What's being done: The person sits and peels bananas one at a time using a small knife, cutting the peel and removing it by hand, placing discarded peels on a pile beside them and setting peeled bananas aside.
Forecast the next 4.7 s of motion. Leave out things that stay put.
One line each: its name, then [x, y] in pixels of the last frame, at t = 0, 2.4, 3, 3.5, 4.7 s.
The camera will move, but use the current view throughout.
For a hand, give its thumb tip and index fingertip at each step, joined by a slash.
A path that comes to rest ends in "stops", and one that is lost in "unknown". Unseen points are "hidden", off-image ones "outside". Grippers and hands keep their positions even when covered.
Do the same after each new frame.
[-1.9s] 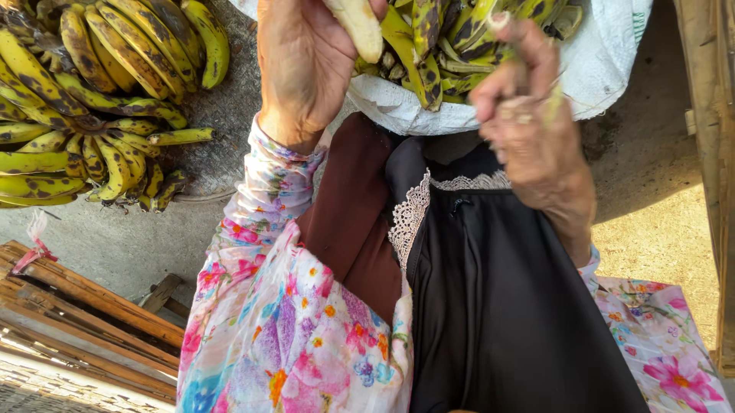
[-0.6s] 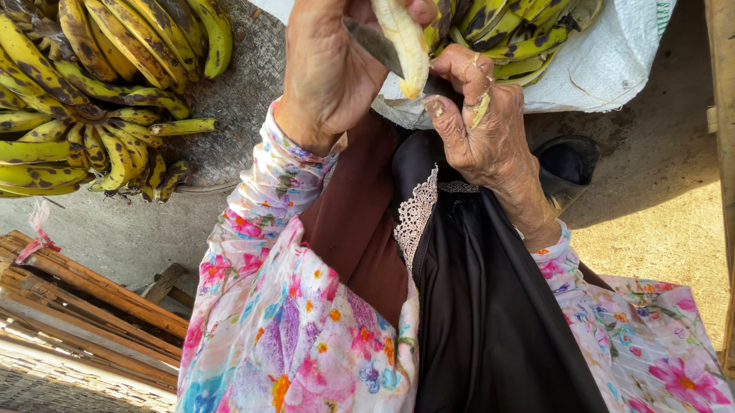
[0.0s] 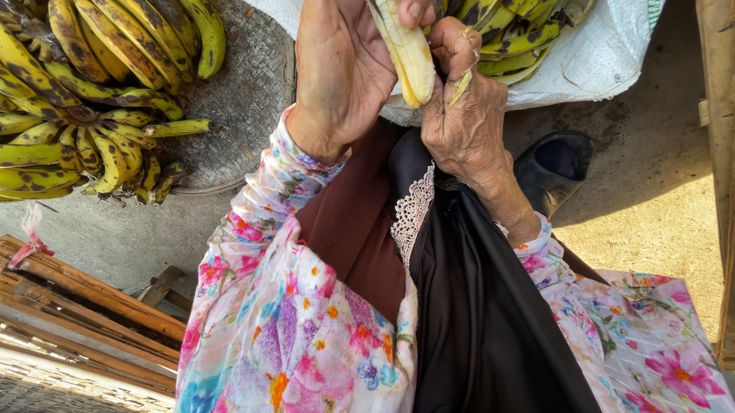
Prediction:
small dark-handled knife: [385, 25] [495, 58] [444, 54] [435, 45] [576, 33]
yellow-green banana: hidden hidden [249, 30] [416, 39] outside
right hand: [419, 69]/[438, 34] [497, 59]/[470, 13] [452, 85]/[431, 34] [454, 85]/[480, 0] [551, 50]/outside

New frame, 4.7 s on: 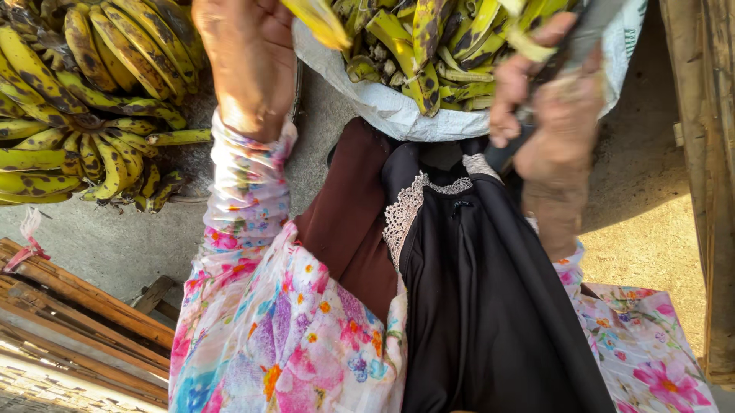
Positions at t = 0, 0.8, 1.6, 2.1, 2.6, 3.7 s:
small dark-handled knife: [557, 67] [489, 63] [562, 38] [408, 91] [400, 91] [374, 38]
yellow-green banana: [316, 17] [427, 67] [370, 64] [368, 51] [367, 37] [400, 84]
banana peel: hidden [456, 51] [501, 43] hidden hidden hidden
left hand: outside [438, 102]/[440, 26] [362, 11]/[372, 6] unknown
right hand: [535, 81]/[538, 36] [447, 77]/[466, 58] [538, 52]/[570, 7] [428, 117]/[424, 81] [424, 120]/[424, 91] [409, 94]/[428, 67]

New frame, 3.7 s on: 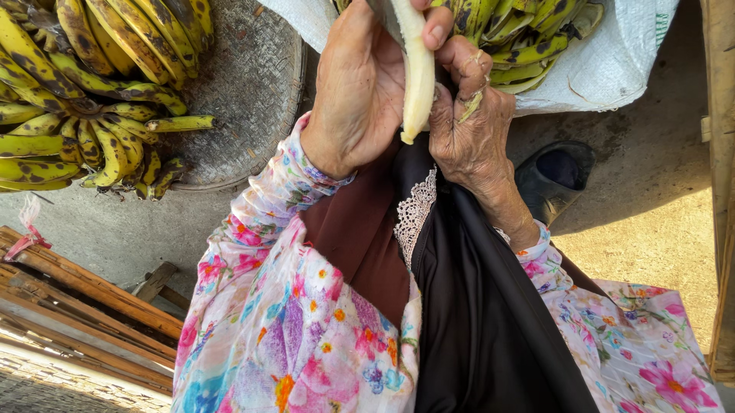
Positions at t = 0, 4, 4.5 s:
small dark-handled knife: [388, 21] hidden [445, 60]
spotted yellow banana: hidden [174, 46] [440, 34]
left hand: outside/[416, 20] outside [438, 55]/outside

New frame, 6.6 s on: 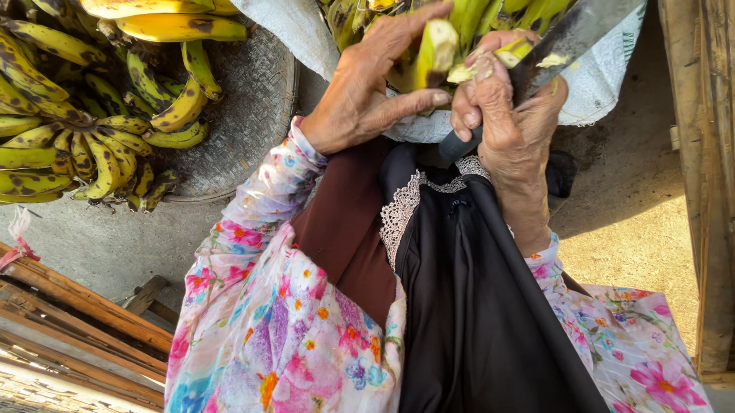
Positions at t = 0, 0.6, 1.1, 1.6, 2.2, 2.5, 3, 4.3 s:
small dark-handled knife: [540, 67] [468, 65] [436, 76] [423, 86] [448, 60] [466, 79] [493, 68] [497, 88]
spotted yellow banana: [427, 55] [365, 11] [360, 15] [327, 19] [414, 53] [410, 58] [411, 70] [441, 70]
left hand: [440, 112]/[434, 17] [389, 30]/[368, 11] [391, 31]/[370, 11] outside/[256, 7] [362, 15]/[401, 17] [369, 14]/[407, 36] [429, 90]/[416, 39] [437, 101]/[452, 24]
right hand: [488, 67]/[488, 63] [463, 102]/[460, 69] [455, 112]/[449, 87] [431, 108]/[422, 76] [439, 71]/[452, 60] [444, 76]/[454, 69] [452, 89]/[447, 86] [440, 84]/[469, 53]

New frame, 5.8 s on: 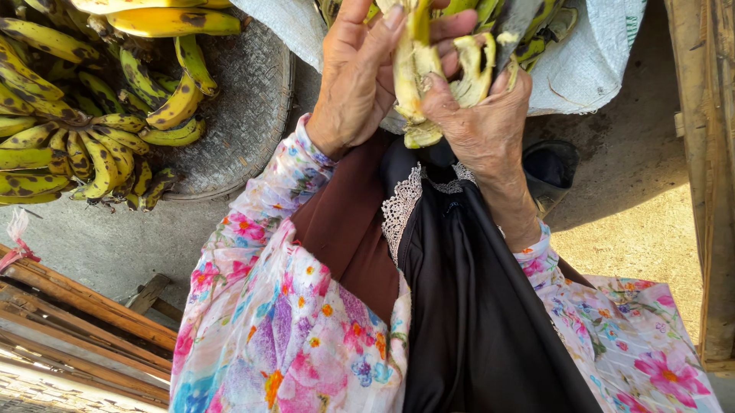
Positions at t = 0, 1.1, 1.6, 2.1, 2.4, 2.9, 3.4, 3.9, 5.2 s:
small dark-handled knife: [512, 29] [551, 39] [474, 80] [408, 68] [390, 67] [381, 38] [387, 17] [481, 30] hidden
spotted yellow banana: [413, 63] [407, 40] [364, 5] [374, 22] [378, 33] [402, 53] [413, 61] [425, 32] hidden
banana peel: [465, 80] [491, 51] [550, 44] [554, 35] [554, 35] [554, 35] [554, 35] hidden hidden
left hand: [390, 13]/outside outside outside outside outside outside/[376, 8] outside/[396, 23] [440, 8]/outside [321, 54]/outside
right hand: [426, 86]/[446, 61] [474, 54]/[463, 41] [475, 88]/[464, 62] [439, 100]/[435, 73] [430, 100]/[431, 79] [426, 86]/[435, 67] [427, 74]/[434, 55] [478, 67]/[504, 30] outside

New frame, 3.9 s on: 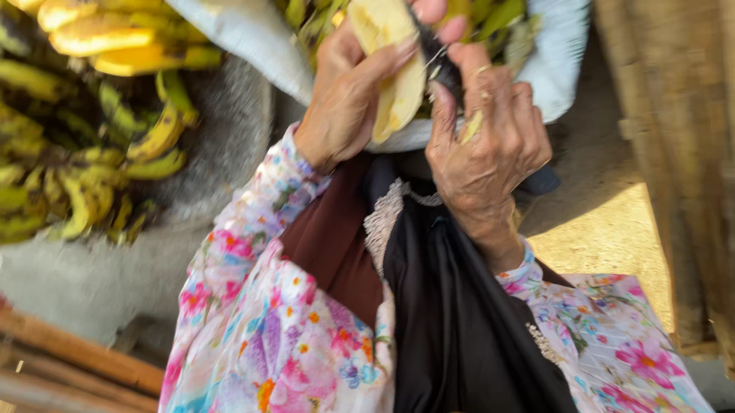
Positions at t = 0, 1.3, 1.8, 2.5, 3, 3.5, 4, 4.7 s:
small dark-handled knife: [439, 60] hidden hidden [678, 165] [591, 107] [427, 79] [441, 82] [526, 73]
spotted yellow banana: [158, 135] [158, 135] [157, 131] [155, 126] [122, 141] [369, 67] [394, 88] [293, 48]
left hand: [402, 43]/[412, 8] [297, 86]/[255, 28] unknown
right hand: [439, 91]/[458, 59] outside unknown

